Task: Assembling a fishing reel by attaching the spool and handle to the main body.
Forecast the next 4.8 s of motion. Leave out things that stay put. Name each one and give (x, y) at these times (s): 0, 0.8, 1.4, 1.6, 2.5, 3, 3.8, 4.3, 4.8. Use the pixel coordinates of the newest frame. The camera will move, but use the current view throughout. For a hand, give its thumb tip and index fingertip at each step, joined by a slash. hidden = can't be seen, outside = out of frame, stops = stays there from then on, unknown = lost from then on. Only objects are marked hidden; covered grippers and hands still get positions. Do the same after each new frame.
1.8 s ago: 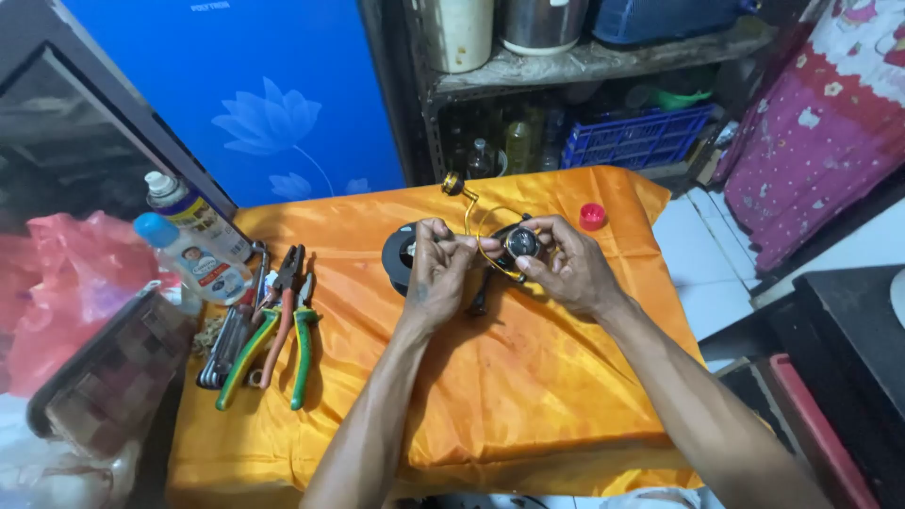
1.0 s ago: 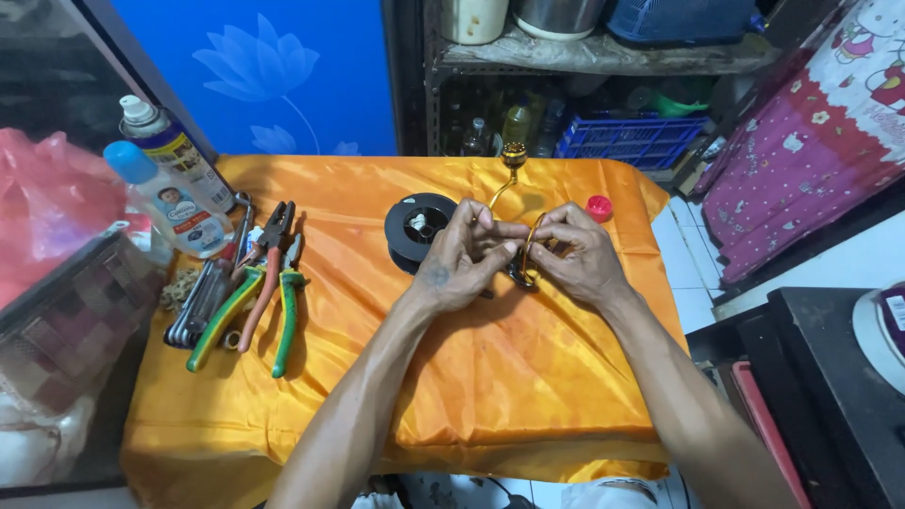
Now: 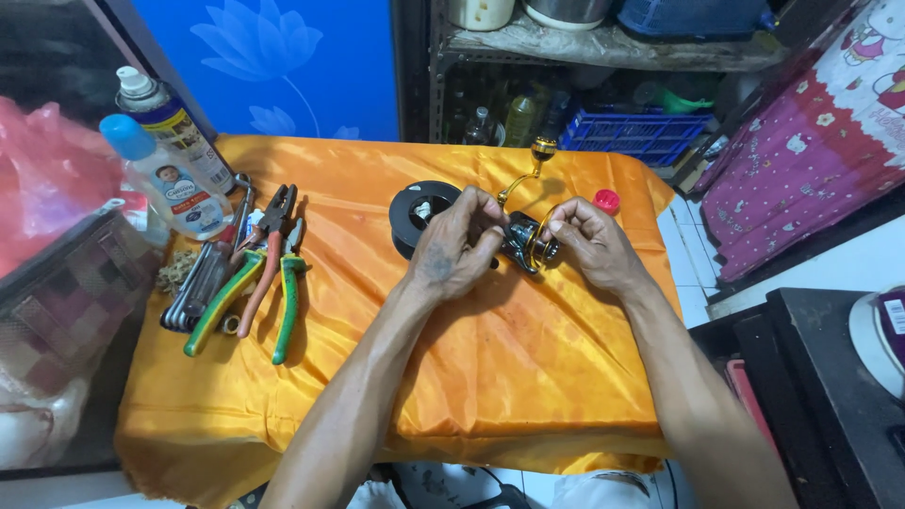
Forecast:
black and gold fishing reel: (522, 238) (522, 238) (522, 238) (522, 238) (517, 244) (526, 202) (544, 213) (566, 222) (475, 217)
black fishing line spool: (423, 216) (450, 224) (401, 213) (396, 217) (385, 218) stops
left hand: (501, 231)/(496, 217) (465, 261)/(456, 189) (409, 248)/(397, 206) (407, 265)/(390, 208) (539, 212)/(502, 206) (524, 157)/(540, 179) (536, 216)/(555, 128) (608, 262)/(595, 146) (449, 191)/(518, 131)
right hand: (549, 224)/(546, 225) (561, 212)/(559, 211) (559, 210)/(558, 209) (557, 212)/(557, 208) (557, 229)/(555, 223) (565, 238)/(561, 231) (546, 298)/(546, 198) (540, 276)/(592, 183) (517, 292)/(562, 189)

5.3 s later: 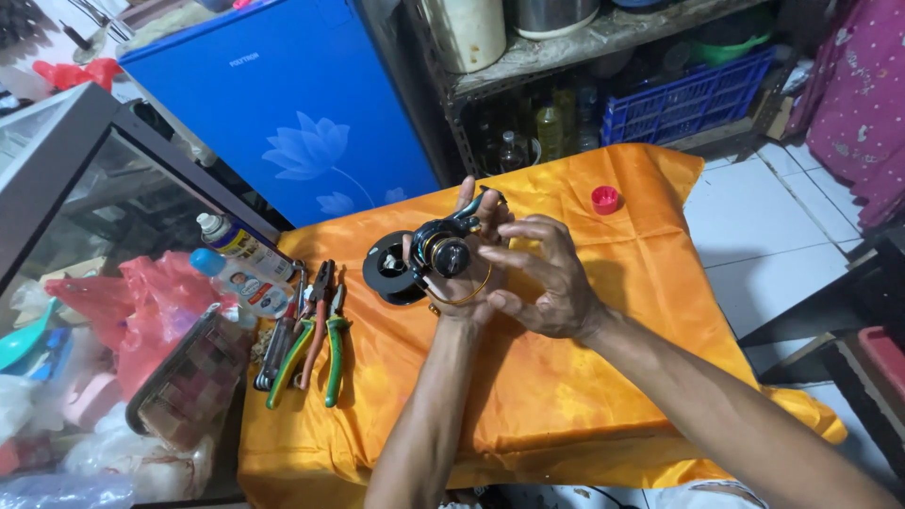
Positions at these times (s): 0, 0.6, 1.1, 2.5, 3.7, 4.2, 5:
black and gold fishing reel: (443, 250) (436, 247) (449, 248) (452, 268) (337, 274) (341, 271) (410, 250)
black fishing line spool: (394, 269) (394, 269) (394, 269) (394, 269) (459, 223) (523, 235) (515, 239)
left hand: (412, 239)/(460, 181) (399, 238)/(461, 186) (403, 239)/(461, 189) (419, 267)/(452, 204) (314, 311)/(348, 197) (304, 296)/(346, 196) (372, 243)/(420, 195)
right hand: (489, 297)/(485, 252) (506, 284)/(506, 232) (491, 282)/(492, 254) (515, 285)/(517, 288) (457, 232)/(449, 219) (533, 206)/(525, 209) (528, 252)/(518, 204)

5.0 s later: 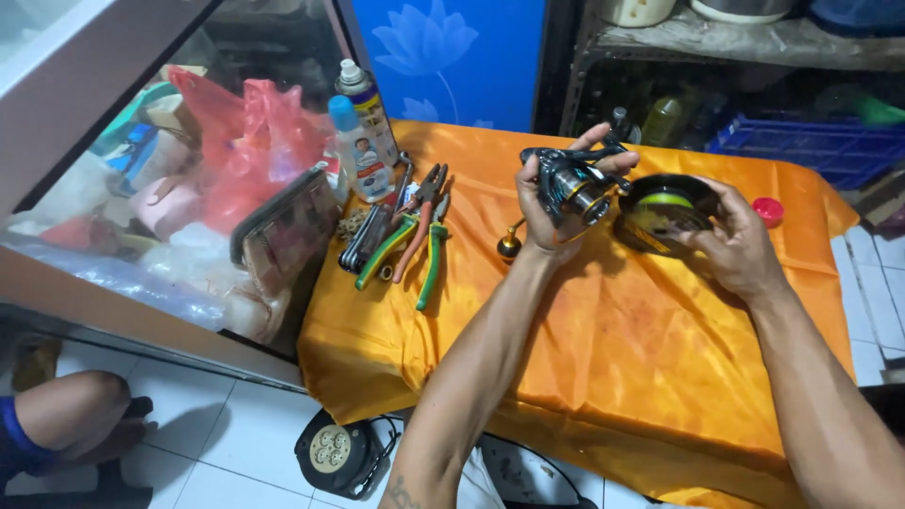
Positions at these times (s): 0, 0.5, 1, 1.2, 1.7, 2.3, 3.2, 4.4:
black and gold fishing reel: (570, 182) (609, 209) (605, 207) (583, 199) (588, 202) (583, 201) (550, 188) (543, 187)
black fishing line spool: (666, 215) (668, 227) (658, 226) (640, 220) (645, 224) (637, 224) (607, 217) (611, 206)
blue folding hex key set: (365, 239) (365, 239) (365, 239) (365, 239) (359, 248) (390, 224) (542, 129) (663, 270)
left hand: (536, 160)/(607, 128) (585, 168)/(645, 153) (572, 172)/(633, 153) (549, 169)/(606, 154) (553, 172)/(616, 150) (486, 185)/(543, 152) (503, 167)/(568, 147) (512, 158)/(579, 131)
right hand: (680, 233)/(691, 179) (690, 232)/(693, 168) (679, 240)/(679, 174) (702, 219)/(715, 154) (352, 289)/(356, 274) (338, 255)/(344, 261) (592, 119)/(582, 96) (675, 250)/(681, 234)

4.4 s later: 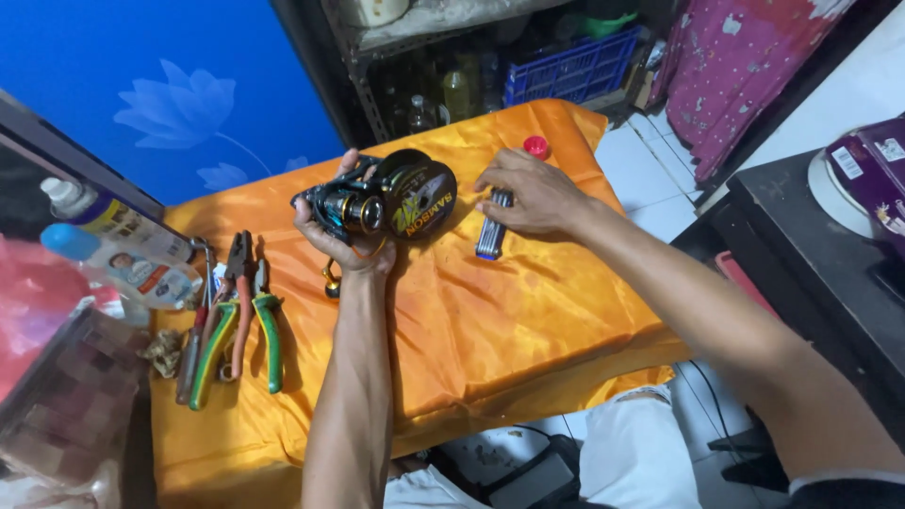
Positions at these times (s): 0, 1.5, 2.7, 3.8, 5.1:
blue folding hex key set: (493, 225) (487, 196) (481, 180) (481, 182) (473, 176)
left hand: (297, 195)/(351, 143) (305, 200)/(363, 158) (301, 205)/(348, 152) stops
right hand: (482, 209)/(482, 193) (483, 160)/(505, 168) (502, 225)/(497, 215) (494, 201)/(506, 154) (468, 208)/(478, 200)

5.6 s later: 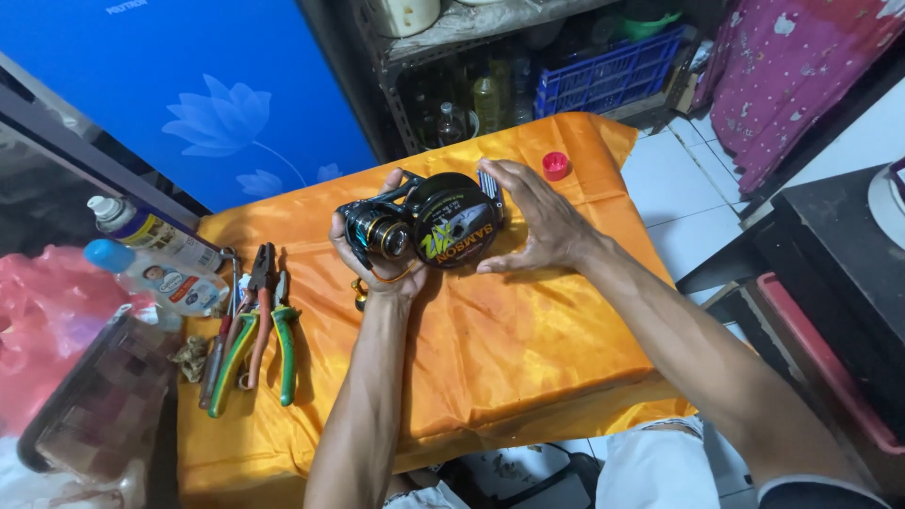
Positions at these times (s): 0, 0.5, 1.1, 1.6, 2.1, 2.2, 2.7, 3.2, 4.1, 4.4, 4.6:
black and gold fishing reel: (378, 229) (383, 232) (360, 230) stops
black fishing line spool: (452, 222) (462, 226) (507, 163) (480, 206) (499, 212) (499, 211) (493, 209) (500, 180) (493, 218) (496, 224) (489, 225)
right hand: (478, 274)/(481, 162) (484, 230)/(482, 174) (521, 192)/(544, 133) (510, 220)/(504, 184) (519, 229)/(529, 207) (513, 229)/(530, 207) (498, 222)/(526, 197) (515, 214)/(527, 167) (512, 230)/(515, 217) (515, 265)/(498, 202) (483, 240)/(468, 190)

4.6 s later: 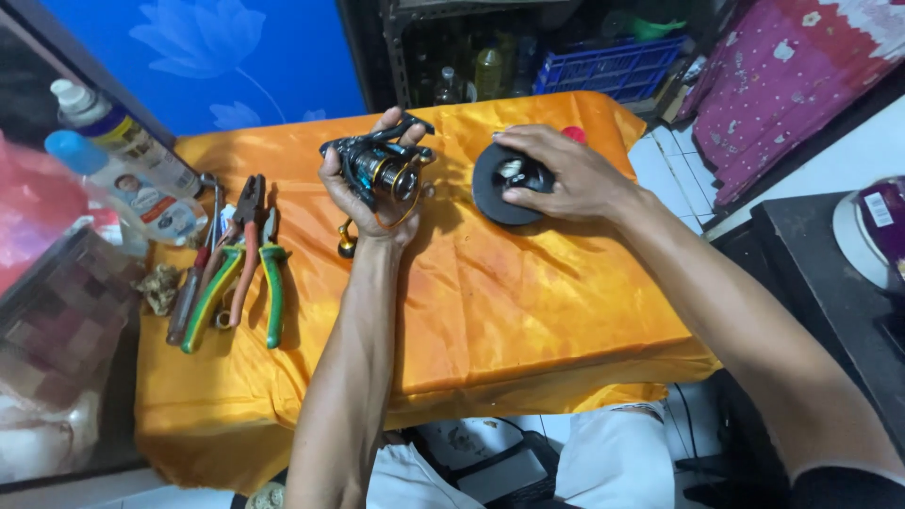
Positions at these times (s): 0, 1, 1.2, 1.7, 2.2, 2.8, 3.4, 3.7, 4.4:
black and gold fishing reel: (376, 167) (378, 167) (385, 164) (451, 246) (492, 350) (513, 401) (570, 380) (573, 392) (586, 356)
black fishing line spool: (512, 184) (513, 167) stops
left hand: (329, 153)/(395, 111) (330, 152)/(396, 108) (337, 150)/(402, 106) (414, 237)/(451, 156) (470, 381)/(489, 309) (599, 498)/(569, 404) (595, 406)/(558, 316) (630, 444)/(548, 337) (633, 401)/(548, 326)
right hand: (508, 196)/(500, 142) (530, 146)/(530, 109) (513, 214)/(512, 162) (494, 308)/(490, 235) (537, 370)/(518, 319) (538, 436)/(523, 365) (586, 414)/(559, 364) (590, 451)/(633, 350) (633, 388)/(612, 306)

